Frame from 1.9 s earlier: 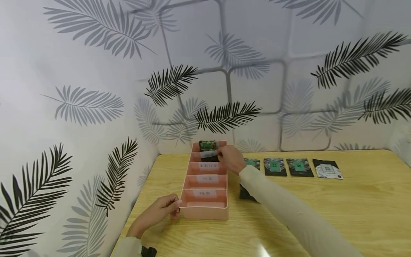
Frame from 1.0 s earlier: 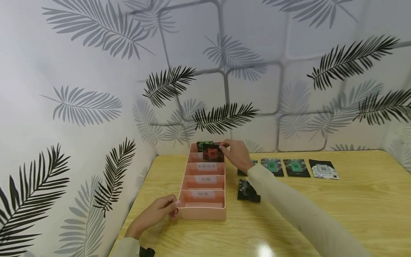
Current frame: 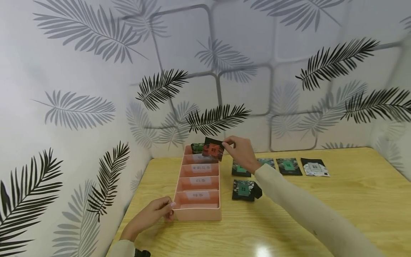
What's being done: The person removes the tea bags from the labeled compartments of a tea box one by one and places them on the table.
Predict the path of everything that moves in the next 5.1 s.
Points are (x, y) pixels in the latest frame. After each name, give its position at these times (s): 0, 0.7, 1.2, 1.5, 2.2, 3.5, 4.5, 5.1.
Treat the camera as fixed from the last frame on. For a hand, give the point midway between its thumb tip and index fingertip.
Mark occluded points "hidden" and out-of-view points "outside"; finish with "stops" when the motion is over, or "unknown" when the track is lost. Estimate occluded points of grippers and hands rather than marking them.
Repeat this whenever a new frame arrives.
red and black tea bag: (213, 149) (224, 154) (230, 157) (235, 160) (252, 170) (280, 191) (279, 193) (277, 193)
right hand: (222, 142) (231, 146) (237, 149) (242, 151) (255, 159) (274, 175) stops

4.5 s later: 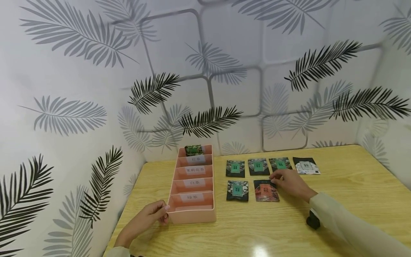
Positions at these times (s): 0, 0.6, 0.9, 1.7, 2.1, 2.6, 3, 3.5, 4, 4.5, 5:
right hand: (266, 176) (265, 173) (262, 172) (255, 170) (250, 169) (243, 168) (235, 165) (224, 162) (216, 160) (209, 160) (205, 162)

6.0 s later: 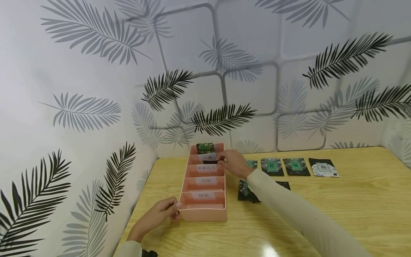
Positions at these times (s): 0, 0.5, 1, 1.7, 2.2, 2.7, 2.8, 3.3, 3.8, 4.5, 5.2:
red and black tea bag: (211, 161) (212, 160) (215, 156) (219, 154) (224, 156) (234, 160) (236, 160) (241, 164) (248, 167) (262, 174) (280, 176)
right hand: (217, 158) (217, 157) (221, 149) (227, 145) (231, 147) (240, 151) (242, 151) (247, 154) (253, 158) (267, 164) (285, 167)

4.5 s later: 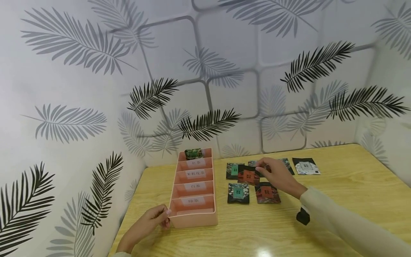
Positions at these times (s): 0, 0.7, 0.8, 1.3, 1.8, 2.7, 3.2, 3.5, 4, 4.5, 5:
red and black tea bag: (249, 175) (265, 176) (268, 177) (281, 176) (293, 184) (293, 190) stops
right hand: (253, 165) (270, 167) (273, 167) (285, 166) (293, 169) (290, 176) (290, 176) (288, 172) (282, 167) (272, 164) (261, 162)

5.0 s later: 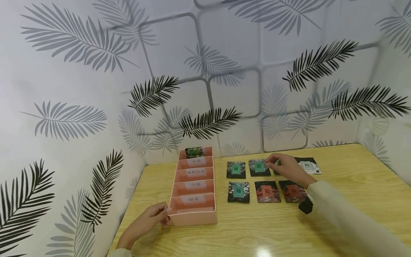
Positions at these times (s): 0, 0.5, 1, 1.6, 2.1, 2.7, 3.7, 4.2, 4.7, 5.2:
right hand: (262, 161) (253, 161) (241, 159) (227, 158) (217, 157) (206, 155) (200, 155) (201, 155) (200, 151) (204, 145)

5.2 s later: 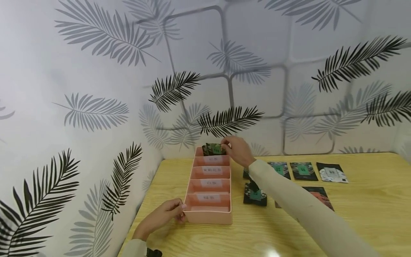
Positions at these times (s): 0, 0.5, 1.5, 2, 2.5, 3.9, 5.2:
green leaf-patterned tea bag: (216, 149) (217, 149) (229, 151) (234, 154) (243, 157) (270, 164) (298, 172)
right hand: (221, 144) (223, 141) (235, 142) (240, 145) (248, 147) (274, 155) (303, 162)

